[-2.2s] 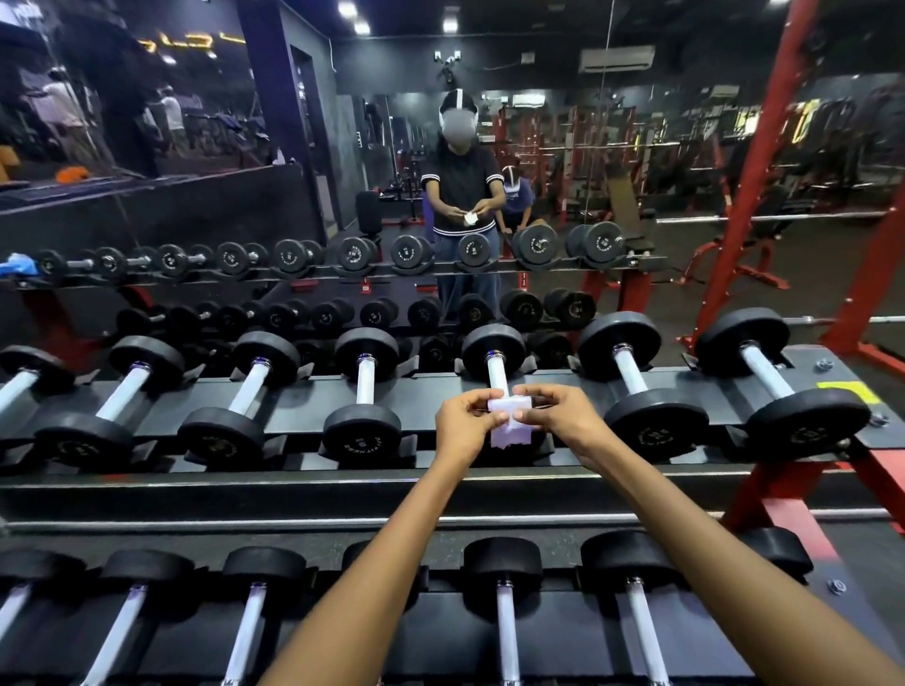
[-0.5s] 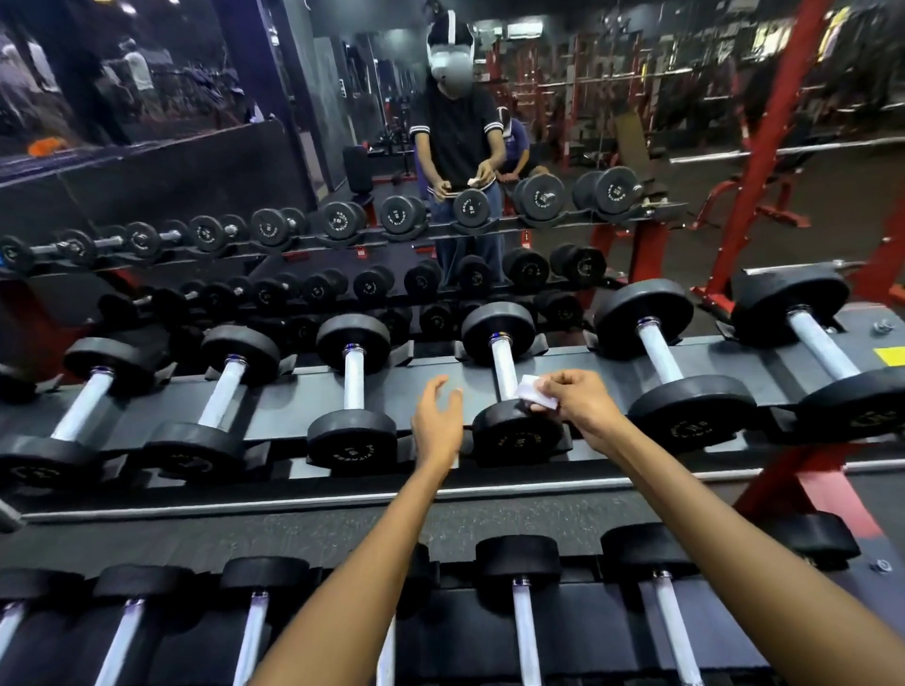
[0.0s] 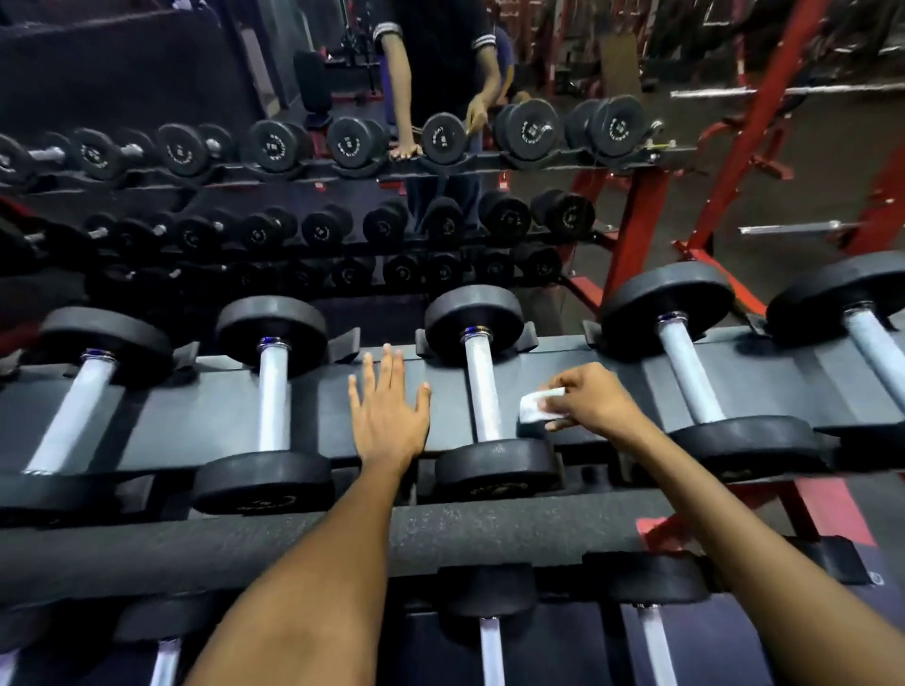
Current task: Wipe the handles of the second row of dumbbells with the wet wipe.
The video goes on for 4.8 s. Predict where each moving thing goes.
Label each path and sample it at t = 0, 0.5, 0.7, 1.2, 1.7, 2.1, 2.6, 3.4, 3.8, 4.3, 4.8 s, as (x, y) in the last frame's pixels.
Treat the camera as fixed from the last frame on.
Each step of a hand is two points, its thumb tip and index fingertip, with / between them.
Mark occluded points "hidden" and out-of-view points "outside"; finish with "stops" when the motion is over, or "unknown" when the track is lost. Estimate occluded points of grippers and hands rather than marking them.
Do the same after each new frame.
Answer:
white wet wipe: (539, 407) (521, 431) (520, 435) (445, 427) (510, 435) (538, 431) (471, 435) (449, 426) (471, 391) (465, 352) (470, 432)
right hand: (542, 410)/(540, 404) (521, 439)/(498, 439) (521, 440)/(501, 443) (463, 410)/(429, 421) (507, 428)/(474, 433) (542, 423)/(517, 425) (483, 438)/(472, 441) (458, 415)/(440, 427) (481, 380)/(453, 389) (495, 365)/(467, 367) (486, 416)/(472, 417)

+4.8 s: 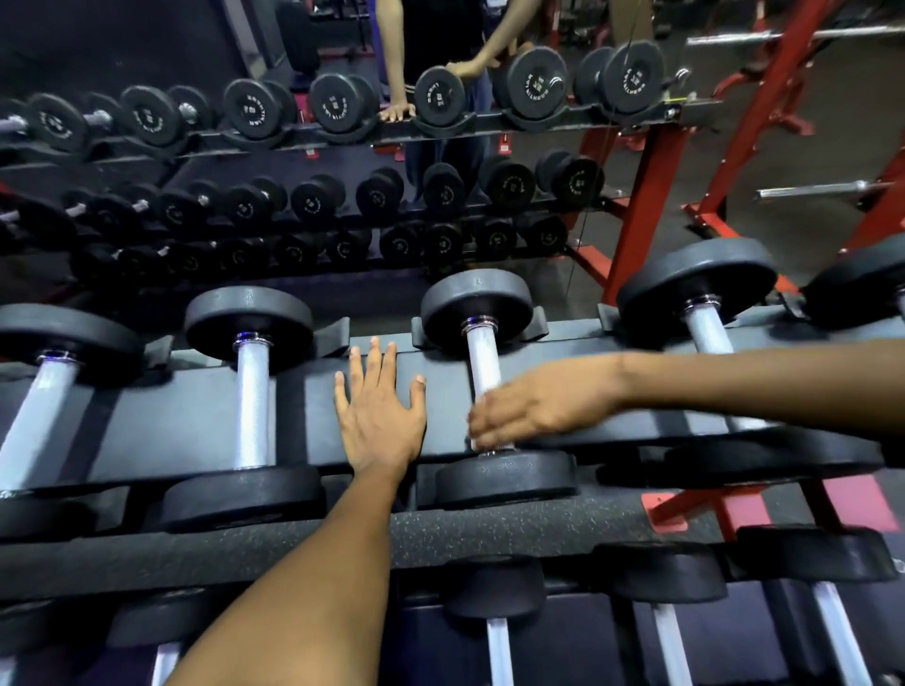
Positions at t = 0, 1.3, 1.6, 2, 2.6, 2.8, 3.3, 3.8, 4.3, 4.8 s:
white wet wipe: (474, 438) (476, 362) (468, 340) (518, 420) (508, 418) (506, 347) (497, 353) (504, 433) (490, 394) (511, 368)
right hand: (493, 422)/(476, 420) (508, 386)/(474, 380) (516, 346)/(467, 340) (521, 403)/(505, 397) (524, 415)/(494, 403) (514, 357)/(507, 355) (502, 379)/(490, 372) (516, 417)/(488, 421) (506, 397)/(481, 393) (509, 377)/(509, 382)

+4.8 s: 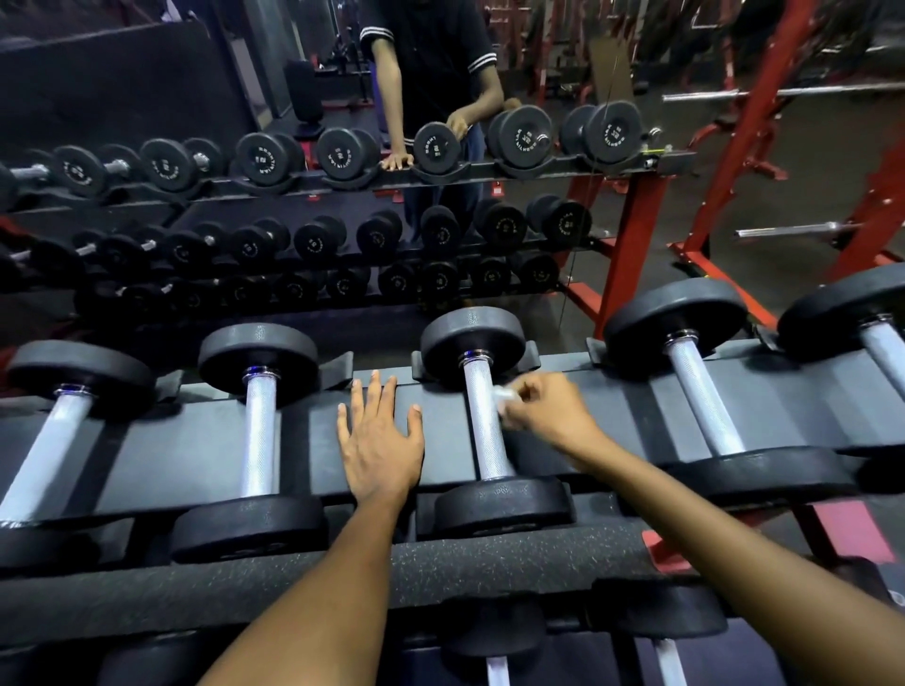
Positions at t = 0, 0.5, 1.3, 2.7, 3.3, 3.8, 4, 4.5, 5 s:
white wet wipe: (505, 397) (508, 448) (492, 354) (521, 388) (497, 365) (461, 381) (488, 360) hidden hidden
right hand: (504, 406)/(503, 411) (505, 433)/(475, 424) (513, 358)/(479, 356) (519, 400)/(523, 374) (488, 375)/(480, 371) (451, 376)/(455, 379) (482, 373)/(494, 378) (483, 376)/(471, 389) (469, 377)/(479, 390)

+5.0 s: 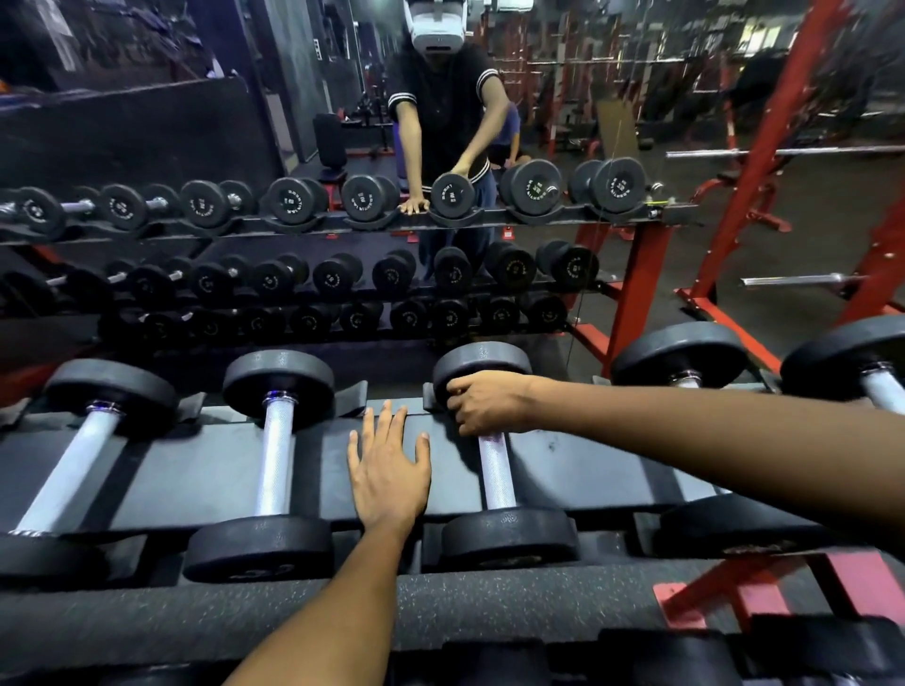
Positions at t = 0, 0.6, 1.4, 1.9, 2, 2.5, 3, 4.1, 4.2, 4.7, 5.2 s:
white wet wipe: hidden (530, 421) (473, 420) (426, 421) (433, 418) (460, 405) (532, 416) (772, 431) (760, 431) (733, 469) (740, 481)
left hand: (419, 430)/(396, 401) (418, 429)/(395, 402) (419, 431)/(396, 404) (419, 430)/(397, 403) (418, 432)/(396, 406) (418, 431)/(396, 405) (418, 433)/(395, 404) (613, 437)/(583, 411) (614, 433)/(577, 406) (620, 432)/(573, 397) (618, 430)/(572, 397)
right hand: (478, 410)/(488, 423) (530, 411)/(527, 421) (452, 402)/(460, 399) (454, 416)/(452, 422) (472, 409)/(477, 414) (483, 421)/(488, 428) (546, 416)/(531, 409) (783, 436)/(764, 420) (770, 441)/(754, 419) (737, 485)/(735, 490) (751, 491)/(746, 501)

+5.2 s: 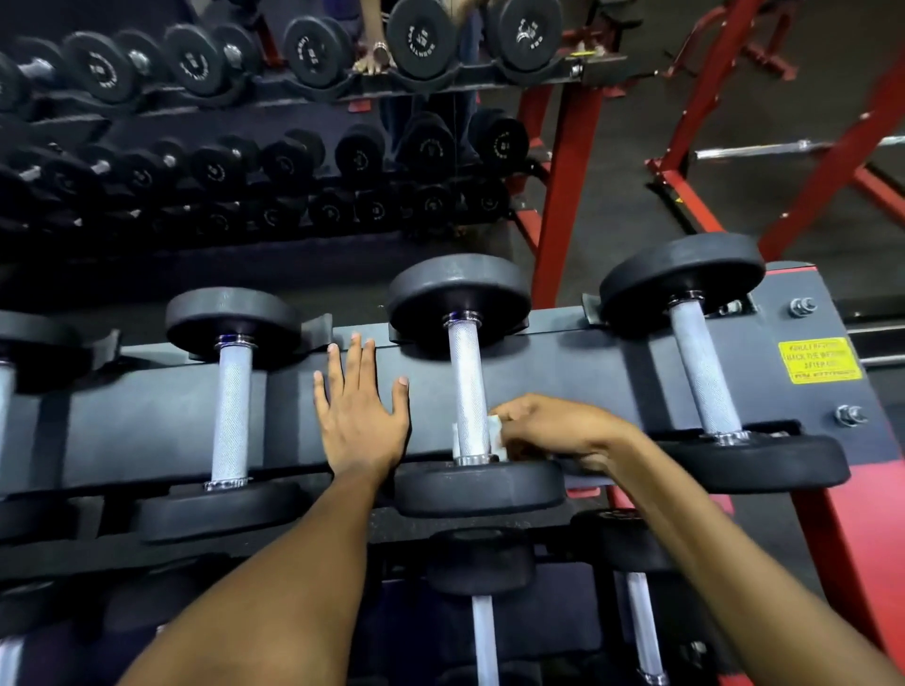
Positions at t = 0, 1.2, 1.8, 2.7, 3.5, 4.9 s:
white wet wipe: (491, 436) (430, 461) (530, 427) (495, 422) (437, 367) (467, 437)
right hand: (498, 446)/(490, 456) (452, 446)/(419, 464) (541, 425)/(532, 446) (475, 461)/(507, 452) (462, 387)/(437, 387) (450, 399)/(451, 391)

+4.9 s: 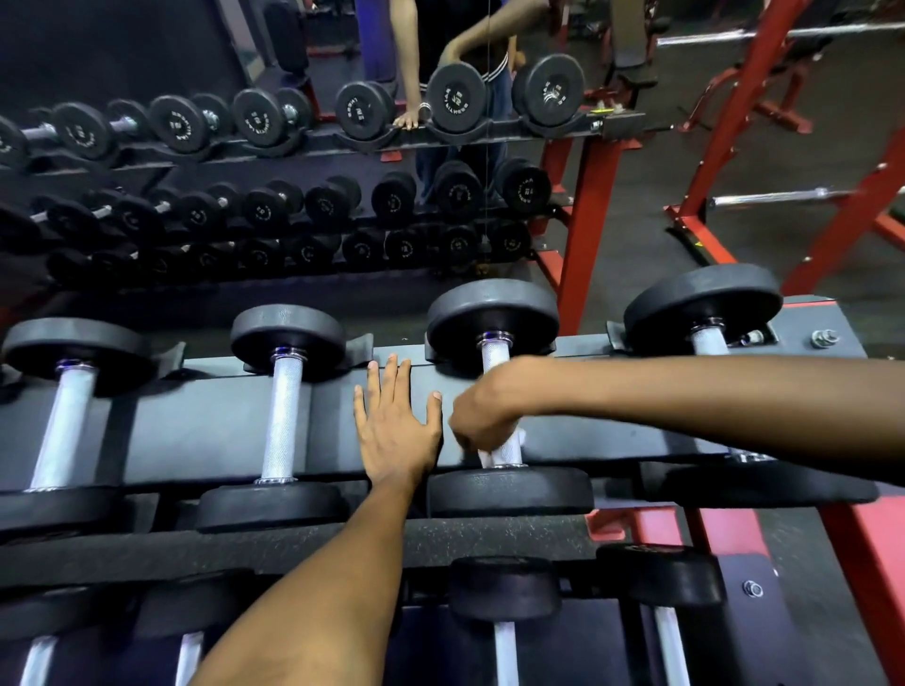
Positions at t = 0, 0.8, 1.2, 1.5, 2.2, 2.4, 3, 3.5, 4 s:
white wet wipe: (498, 451) (502, 403) (528, 428) (517, 373) (497, 398) (534, 425) (490, 367) (517, 412) (479, 350)
right hand: (482, 413)/(482, 408) (546, 433)/(496, 428) (546, 432)/(526, 437) (526, 388)/(521, 388) (532, 414)/(502, 410) (552, 397)/(540, 412) (505, 400)/(493, 393) (528, 402)/(515, 399) (500, 347)/(481, 343)

